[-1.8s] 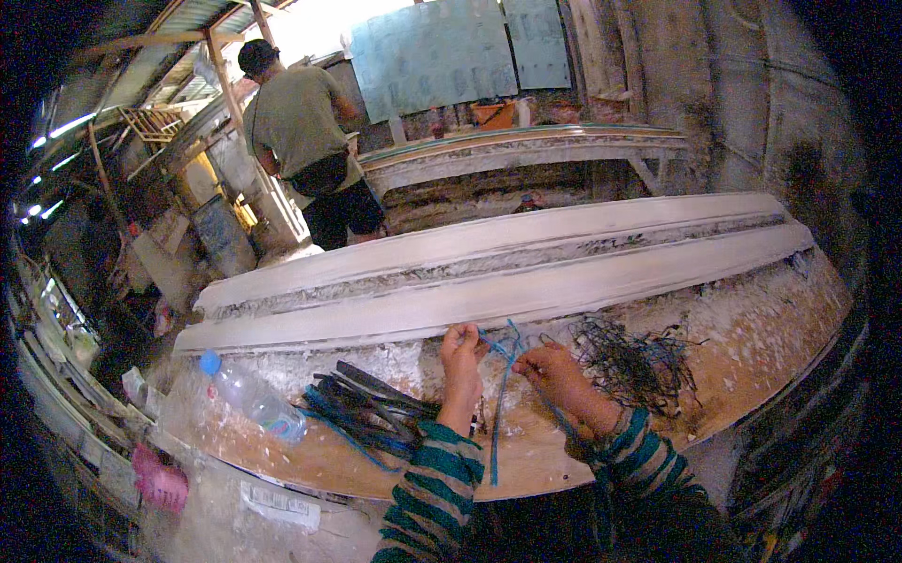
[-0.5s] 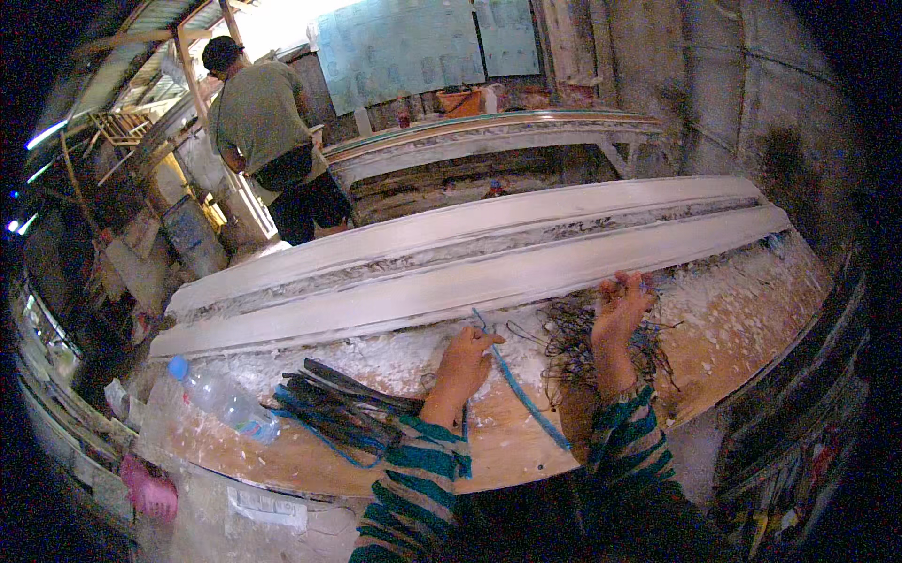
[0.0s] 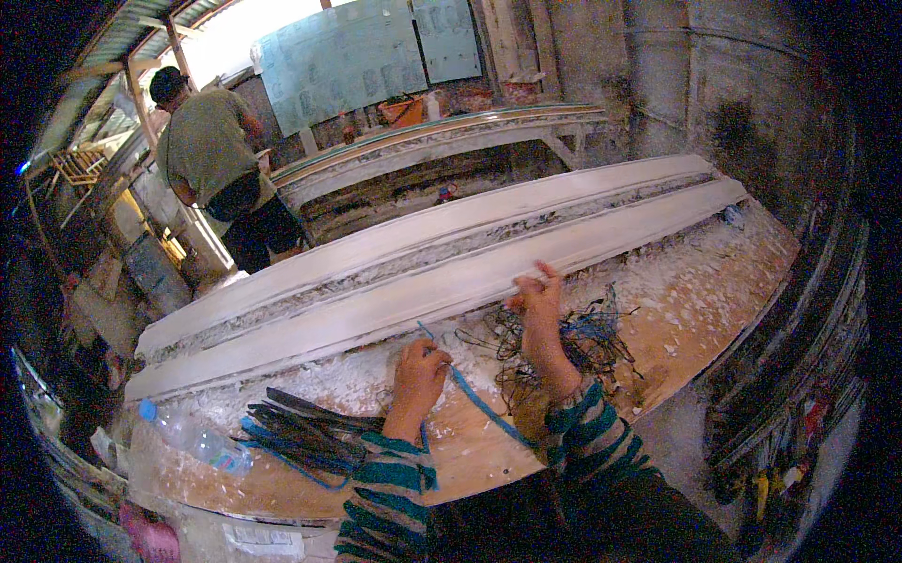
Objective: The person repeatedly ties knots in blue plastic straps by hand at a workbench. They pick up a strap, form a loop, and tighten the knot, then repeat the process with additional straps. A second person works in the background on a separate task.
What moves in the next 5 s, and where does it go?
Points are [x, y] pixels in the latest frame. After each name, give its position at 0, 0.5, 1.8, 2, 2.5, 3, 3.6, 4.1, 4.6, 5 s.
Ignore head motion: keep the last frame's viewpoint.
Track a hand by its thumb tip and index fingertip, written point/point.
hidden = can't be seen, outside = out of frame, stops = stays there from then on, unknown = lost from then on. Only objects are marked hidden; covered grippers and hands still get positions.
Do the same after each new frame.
blue plastic strap: [486, 410] [467, 374] [457, 301] [460, 299] [416, 307] [461, 334] [430, 346] [424, 331] [444, 339] [419, 335]
left hand: [442, 367]/[446, 359] [418, 344]/[416, 338] [396, 343]/[393, 337] [397, 346]/[393, 340] [438, 346]/[438, 343] [442, 349]/[441, 348] [425, 346]/[426, 348] [376, 333]/[370, 339] [396, 338]/[389, 343] [379, 336]/[375, 338]
right hand: [517, 284]/[533, 266] [444, 372]/[449, 369] [539, 269]/[522, 263] [541, 272]/[526, 262] [461, 326]/[458, 324] [455, 340]/[453, 340] [462, 335]/[463, 338] [523, 282]/[519, 282] [477, 312]/[482, 283] [453, 347]/[456, 338]

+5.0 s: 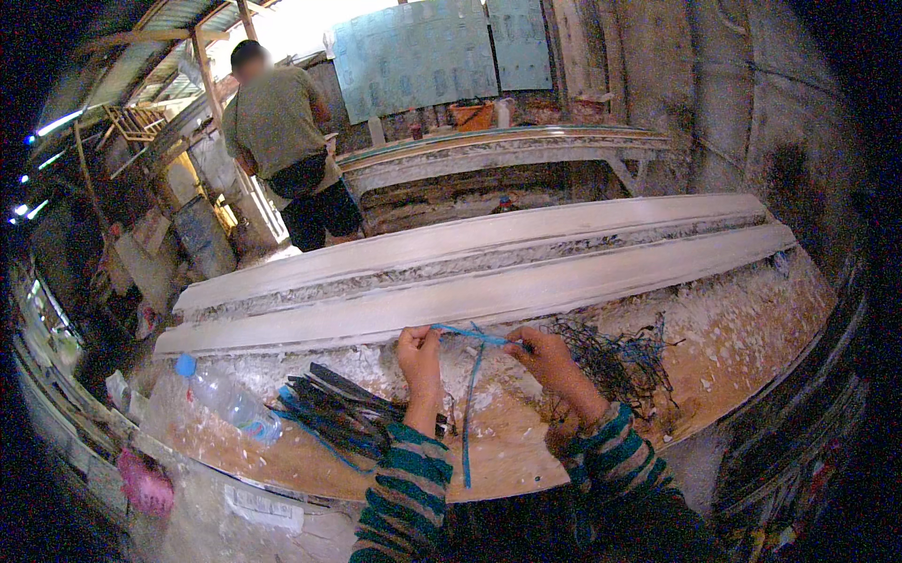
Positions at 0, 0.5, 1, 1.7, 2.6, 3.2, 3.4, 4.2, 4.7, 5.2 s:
blue plastic strap: [476, 335] [481, 335] [476, 335] [454, 338] [444, 340] [439, 338] [439, 336] [453, 330] [482, 307] [453, 339]
left hand: [437, 330]/[432, 331] [421, 330]/[416, 331] [413, 326]/[407, 328] [386, 326]/[382, 328] [366, 328]/[363, 331] [360, 332]/[356, 331] [359, 331]/[354, 332] [367, 326]/[363, 330] [495, 348]/[493, 348] [494, 344]/[494, 348]
right hand: [508, 351]/[511, 343] [517, 345]/[522, 330] [517, 344]/[523, 337] [525, 351]/[524, 355] [526, 354]/[528, 352] [528, 351]/[524, 342] [523, 345]/[521, 335] [544, 331]/[541, 339] [535, 322]/[527, 324] [509, 343]/[504, 347]

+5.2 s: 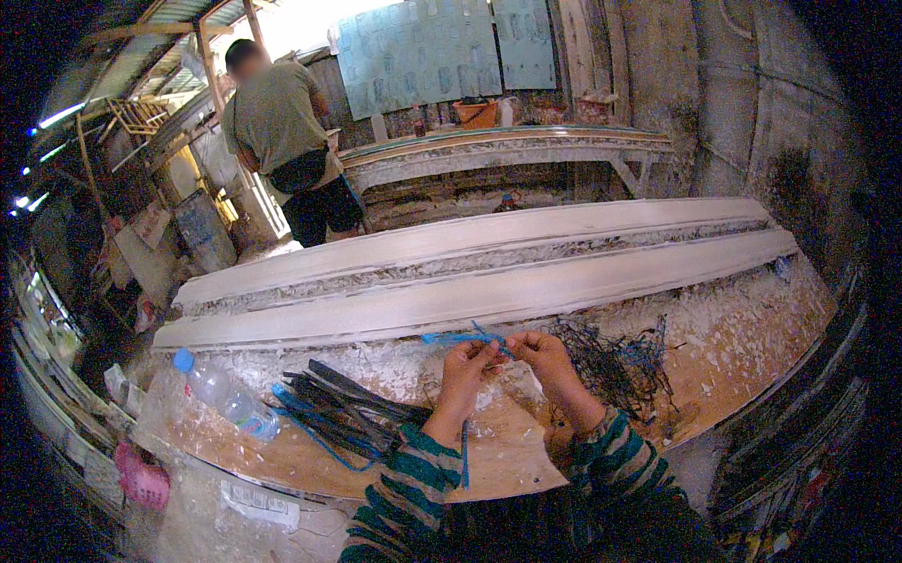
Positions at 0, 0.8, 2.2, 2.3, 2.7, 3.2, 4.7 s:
blue plastic strap: [454, 338] [493, 384] [449, 336] [450, 335] [449, 331] [453, 336] [470, 305]

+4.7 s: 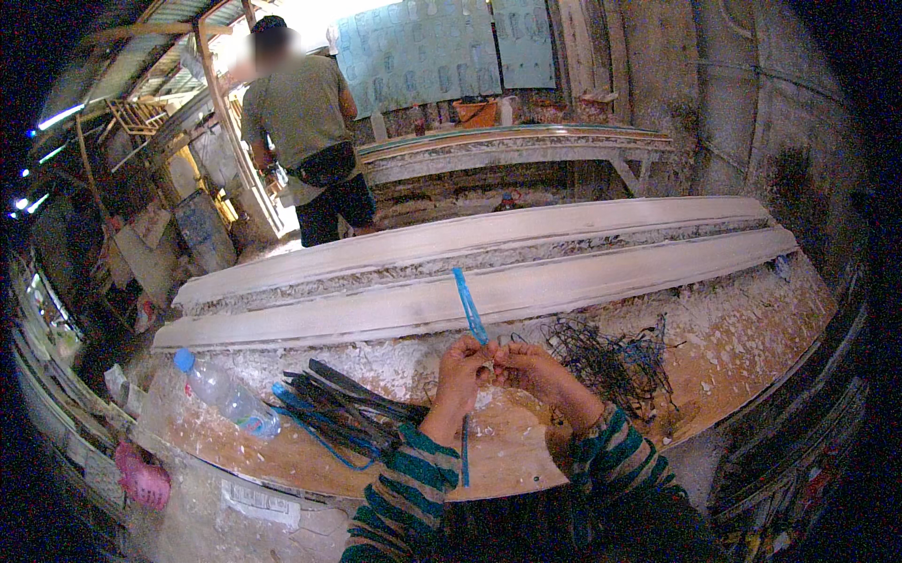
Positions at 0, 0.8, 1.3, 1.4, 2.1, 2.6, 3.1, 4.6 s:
blue plastic strap: [469, 304] [476, 302] [516, 312] [524, 319] [531, 316] [530, 323] [502, 344] [498, 345]
left hand: [490, 345]/[483, 350] [493, 344]/[488, 343] [493, 344]/[490, 344] [493, 344]/[492, 342] [493, 344]/[495, 341] [491, 344]/[482, 332] [498, 348]/[492, 341] [493, 346]/[475, 326]
right hand: [502, 354]/[498, 359] [511, 343]/[503, 346] stops

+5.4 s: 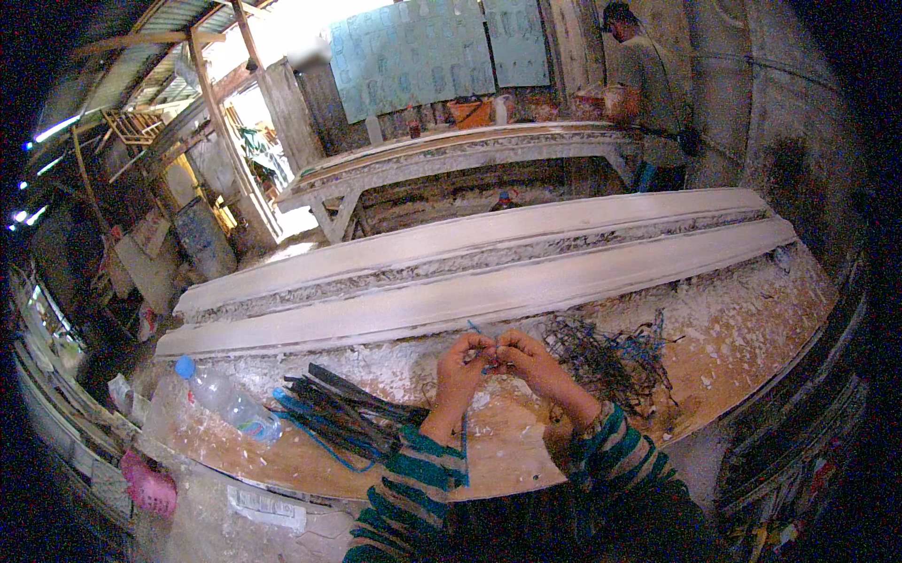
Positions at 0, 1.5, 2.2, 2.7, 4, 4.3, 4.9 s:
right hand: [500, 352]/[497, 353] [502, 347]/[499, 340] [501, 350]/[500, 346] [501, 353]/[502, 351] [497, 357]/[493, 347] [503, 351]/[506, 326] [500, 349]/[511, 345]

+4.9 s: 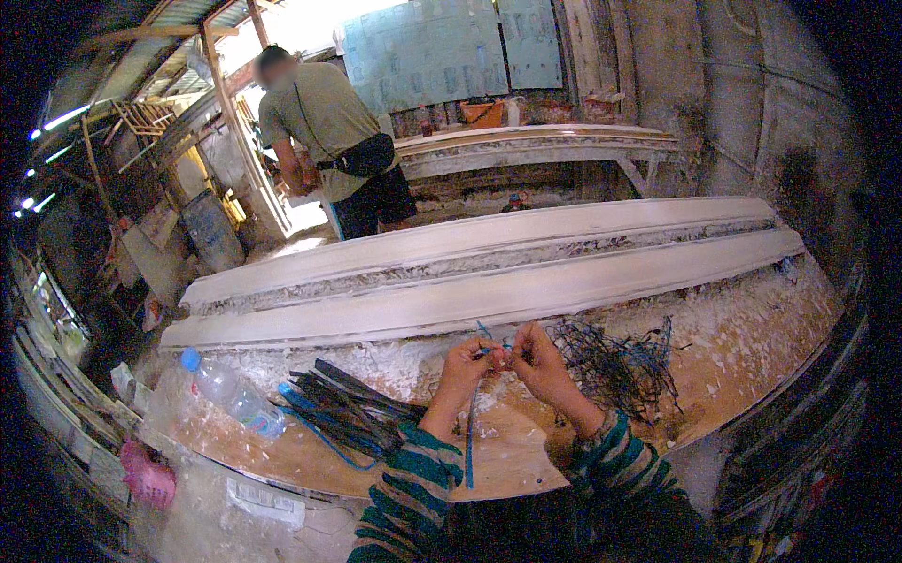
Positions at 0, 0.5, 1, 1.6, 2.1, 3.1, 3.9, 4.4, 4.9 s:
blue plastic strap: [499, 348] [487, 352] [526, 336] [521, 340] [503, 337] [509, 336] [502, 344] [530, 344] [475, 361]
left hand: [502, 351]/[503, 349] [486, 340]/[485, 342] [521, 368]/[520, 340] [504, 356]/[499, 346] [475, 341]/[473, 340] [478, 343]/[474, 343] [488, 350]/[483, 347] [520, 368]/[513, 371] [458, 339]/[457, 341]
right hand: [508, 351]/[519, 347] [497, 363]/[505, 353] [521, 335]/[527, 339] [528, 328]/[530, 332] [539, 331]/[528, 324] [538, 335]/[537, 325] [514, 359]/[520, 355] [552, 321]/[551, 311] [499, 398]/[491, 389]

